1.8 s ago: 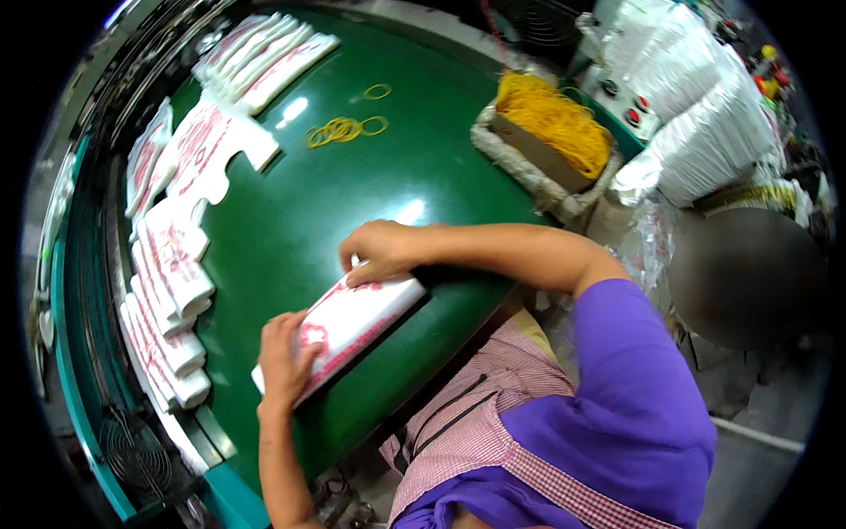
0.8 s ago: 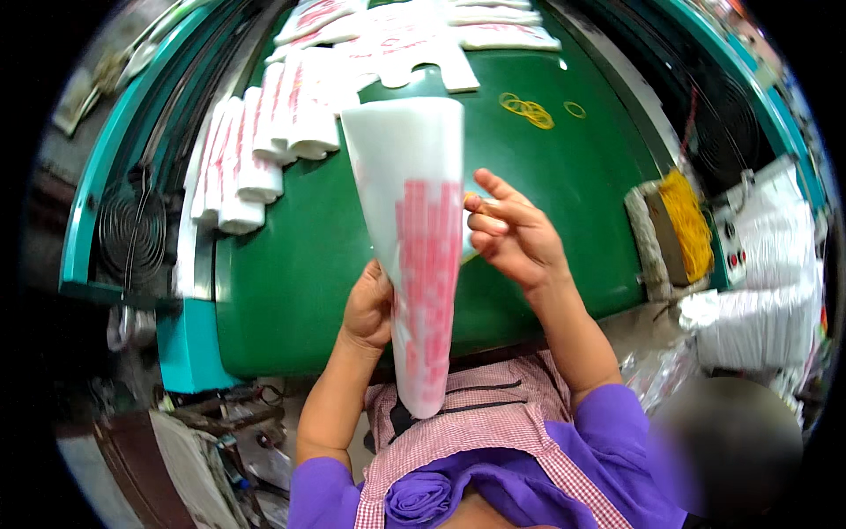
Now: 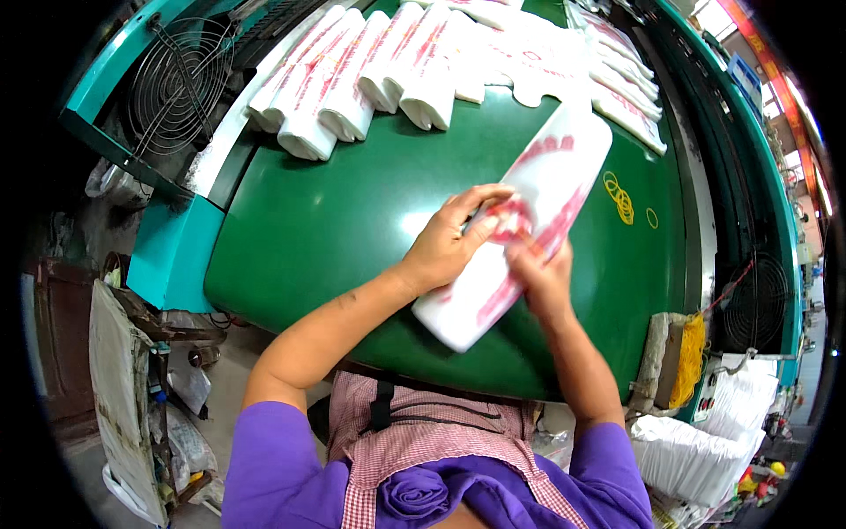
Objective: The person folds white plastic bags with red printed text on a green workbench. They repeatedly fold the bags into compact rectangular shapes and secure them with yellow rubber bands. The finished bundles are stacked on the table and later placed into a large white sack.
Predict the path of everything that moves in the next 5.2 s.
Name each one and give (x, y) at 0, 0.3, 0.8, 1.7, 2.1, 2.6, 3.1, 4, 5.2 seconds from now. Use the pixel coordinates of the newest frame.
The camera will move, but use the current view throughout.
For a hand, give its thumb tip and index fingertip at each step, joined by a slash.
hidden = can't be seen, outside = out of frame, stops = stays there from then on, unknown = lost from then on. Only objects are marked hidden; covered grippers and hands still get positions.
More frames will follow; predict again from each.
white plastic bag bundle with red print: (518, 225) (458, 53) (434, 64) (458, 67) stops
white plastic bag bundle with red print: (522, 56) (522, 56) (525, 85) (507, 248) (511, 236) (496, 239) (497, 246) (459, 323) (424, 346)
white plastic handle cutout: hidden hidden hidden hidden hidden hidden hidden (527, 228) (514, 261)
left hand: (489, 223)/(500, 195) (479, 123)/(495, 96) (437, 93)/(441, 86) (374, 327)/(405, 333) (452, 280)/(454, 272) (443, 340)/(478, 334) (451, 334)/(489, 315) (411, 337)/(455, 331) (434, 356)/(441, 320)
right hand: (516, 243)/(535, 201) (481, 101)/(491, 78) (544, 143)/(534, 138) (559, 404)/(562, 365) (544, 348)/(538, 333) (498, 307)/(505, 275) (489, 333)/(511, 284) (536, 343)/(505, 336) (535, 277)/(530, 256)

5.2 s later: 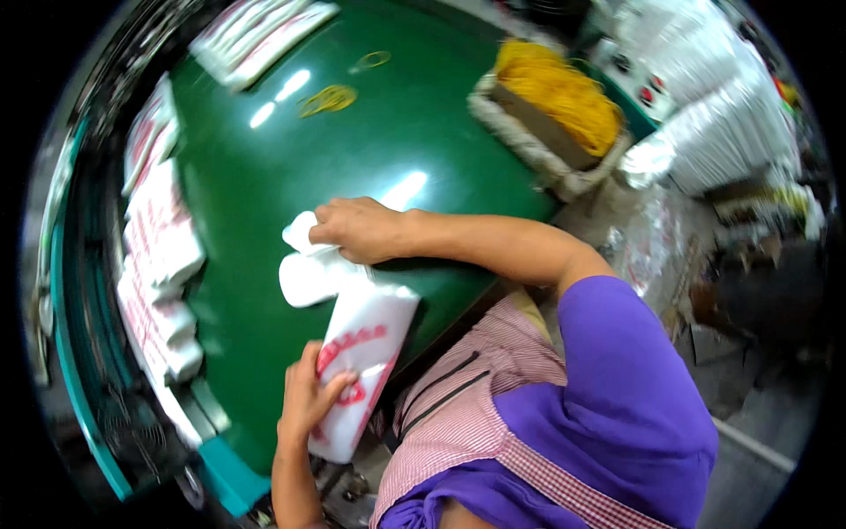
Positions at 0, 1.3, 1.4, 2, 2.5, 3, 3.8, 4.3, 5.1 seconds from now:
white plastic bag bundle with red print: (360, 368) (323, 388) (307, 358) (329, 323) (262, 240) (193, 217) stops
pile of flat white printed bags: (262, 37) (262, 37) (262, 37) (262, 37) (262, 37) (262, 37) (262, 37) (262, 37) (274, 122)
yellow rubber band: (374, 60) (388, 56) (361, 59) (351, 197) hidden hidden hidden hidden hidden
left hand: (355, 377)/(331, 352) (321, 393)/(304, 372) (306, 366)/(286, 343) (323, 328)/(303, 280) (237, 302)/(204, 303) (157, 315)/(149, 352) (241, 266)/(232, 243) (240, 277)/(232, 257) (298, 209)/(307, 218)
right hand: (343, 244)/(320, 241) (385, 56)/(390, 54) (359, 59)/(363, 59) (350, 141)/(346, 168) (281, 257)/(256, 220) (192, 227)/(182, 193) (317, 85)/(311, 55) (334, 87)/(334, 71) (275, 114)/(234, 80)

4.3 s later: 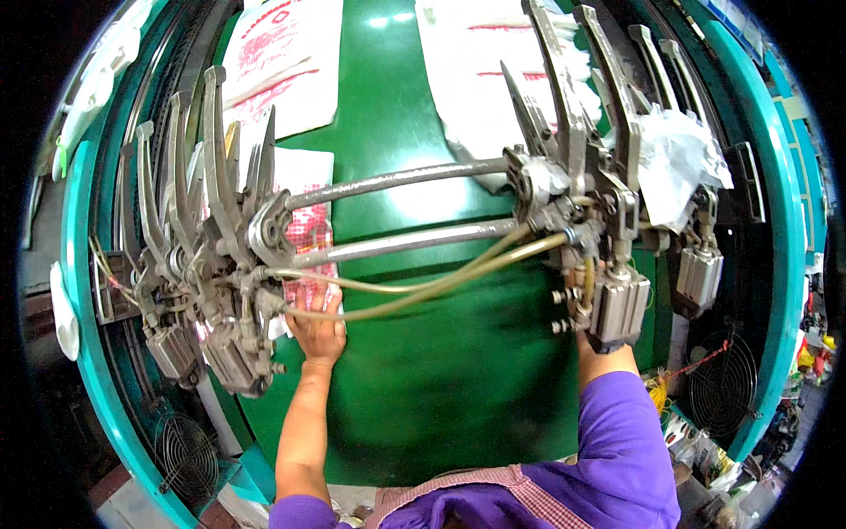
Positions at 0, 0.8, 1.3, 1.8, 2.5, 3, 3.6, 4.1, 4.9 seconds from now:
white plastic bag bundle with red print: (307, 227) (307, 227) (307, 227) (307, 227) (307, 227) (354, 155) (302, 253) stops
white plastic bag bundle with red print: hidden hidden hidden hidden hidden (491, 205) (501, 222) (501, 222) (520, 229)
pile of flat white printed bags: (496, 73) (466, 240) (469, 199) (438, 352) (460, 329) (494, 162) (536, 187) stops
crumpled white plastic scraps: hidden hidden hidden hidden hidden (488, 334) (474, 340) (480, 364) (618, 451)
left hand: (336, 315)/(337, 292) (450, 350)/(440, 330) (455, 347)/(456, 336) (370, 433)/(376, 416) (423, 378)/(426, 346) (336, 126)/(308, 123) (304, 243)/(274, 198) (454, 341)/(483, 319) (461, 312)/(483, 309)
right hand: (547, 219)/(558, 196) (491, 230)/(486, 155) (511, 125)/(505, 114) (446, 396)/(445, 382) (407, 372)/(411, 343) (503, 100)/(524, 99) (470, 357)/(473, 317) (489, 403)/(478, 389) (620, 462)/(625, 447)

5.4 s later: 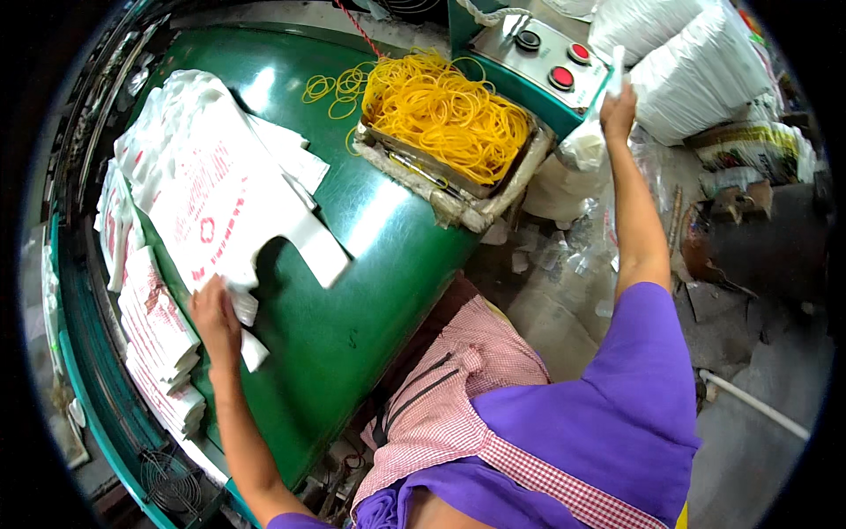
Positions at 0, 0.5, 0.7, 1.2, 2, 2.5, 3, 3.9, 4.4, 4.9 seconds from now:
white plastic bag bundle with red print: (218, 198) (260, 278) (259, 283) (260, 312) (270, 309) (274, 333) (269, 315) (307, 370) (296, 369) (310, 356)
left hand: (223, 294)/(220, 279) (321, 368)/(317, 365) (327, 364)/(321, 361) (344, 382)/(340, 377) (348, 448)/(326, 412) (306, 361)/(303, 353) (333, 374)/(325, 355) (331, 417)/(332, 402) (295, 382)/(294, 367) (285, 360)/(272, 342)
right hand: (610, 88)/(615, 83) (617, 99)/(615, 91) (638, 67)/(630, 67) (301, 157)/(332, 92) (438, 344)/(369, 331) (399, 335)/(379, 333) (324, 307)/(298, 291) (357, 311)/(317, 268) (370, 310)/(335, 324) (319, 311)/(325, 288)

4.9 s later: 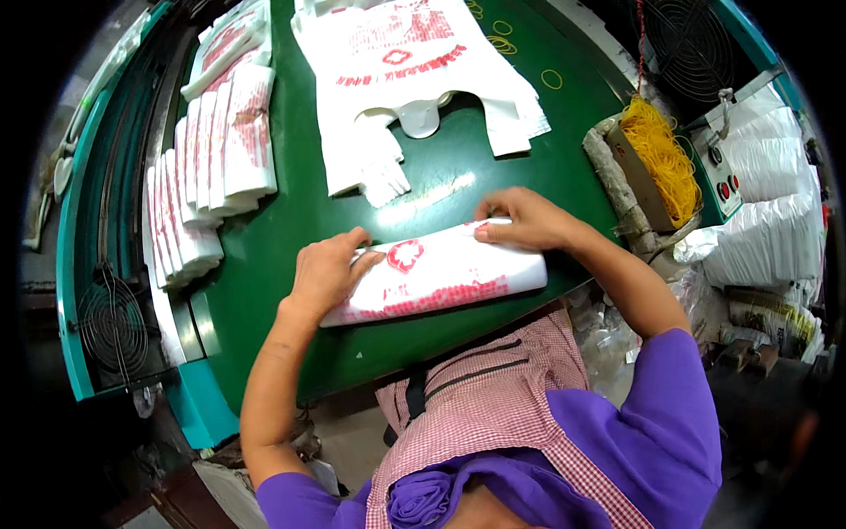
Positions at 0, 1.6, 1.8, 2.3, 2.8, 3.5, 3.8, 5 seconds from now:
white plastic bag bundle with red print: (430, 275) (345, 227) (304, 137) (270, 121) stops
white plastic bag bundle with red print: (403, 56) (403, 56) (403, 56) (401, 51) (420, 206) (428, 207) (422, 217) (434, 298)
yellow rubber band: (551, 79) (342, 228) hidden hidden hidden hidden hidden hidden
left hand: (376, 268)/(366, 243) (310, 242)/(304, 231) (287, 235)/(275, 220) (298, 228)/(290, 216) (395, 378)/(407, 339) (432, 259)/(439, 229) (441, 310)/(454, 287) (388, 326)/(407, 301)
right hand: (480, 237)/(484, 222) (365, 255)/(363, 210) (292, 141)/(294, 97) (425, 120)/(425, 108) (543, 316)/(522, 257) (476, 254)/(469, 230) (466, 236)/(450, 196) (528, 278)/(491, 290)

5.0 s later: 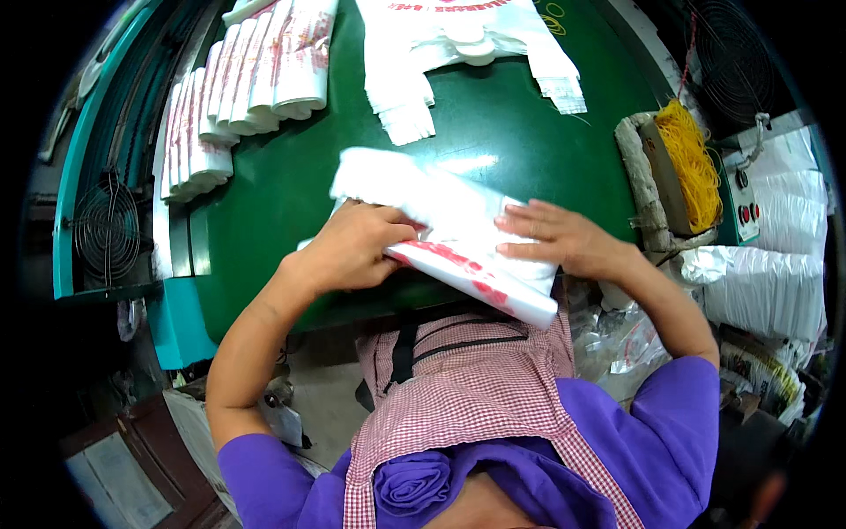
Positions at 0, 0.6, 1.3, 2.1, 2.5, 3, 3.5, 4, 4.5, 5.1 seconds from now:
white plastic bag bundle with red print: (443, 238) (471, 239) (473, 283) (415, 259) (379, 115) (324, 39) (332, 40) stops
white plastic bag bundle with red print: (456, 20) (456, 20) (456, 20) (456, 20) (456, 20) outside (465, 110) (472, 148) (482, 153) (476, 144)
thin white plastic scrap: hidden hidden hidden hidden hidden hidden (487, 213) (562, 49) hidden hidden
yellow rubber band: hidden hidden (720, 158) (492, 173) (385, 104) hidden hidden hidden hidden hidden
left hand: (387, 263)/(412, 241) (409, 278)/(414, 258) (441, 299)/(435, 272) (400, 262)/(401, 207) (354, 143)/(349, 125) (348, 80)/(339, 60) (413, 259)/(425, 204) (391, 301)/(419, 270) (388, 291)/(399, 278) (483, 186)/(475, 173)
right hand: (539, 250)/(500, 251) (525, 279)/(526, 239) (726, 155)/(724, 168) (534, 219)/(522, 230) (393, 131)/(401, 82) (451, 39)/(453, 17) (501, 227)/(495, 200) (605, 85)/(599, 70) (596, 291)/(585, 264) (539, 174)/(535, 156)

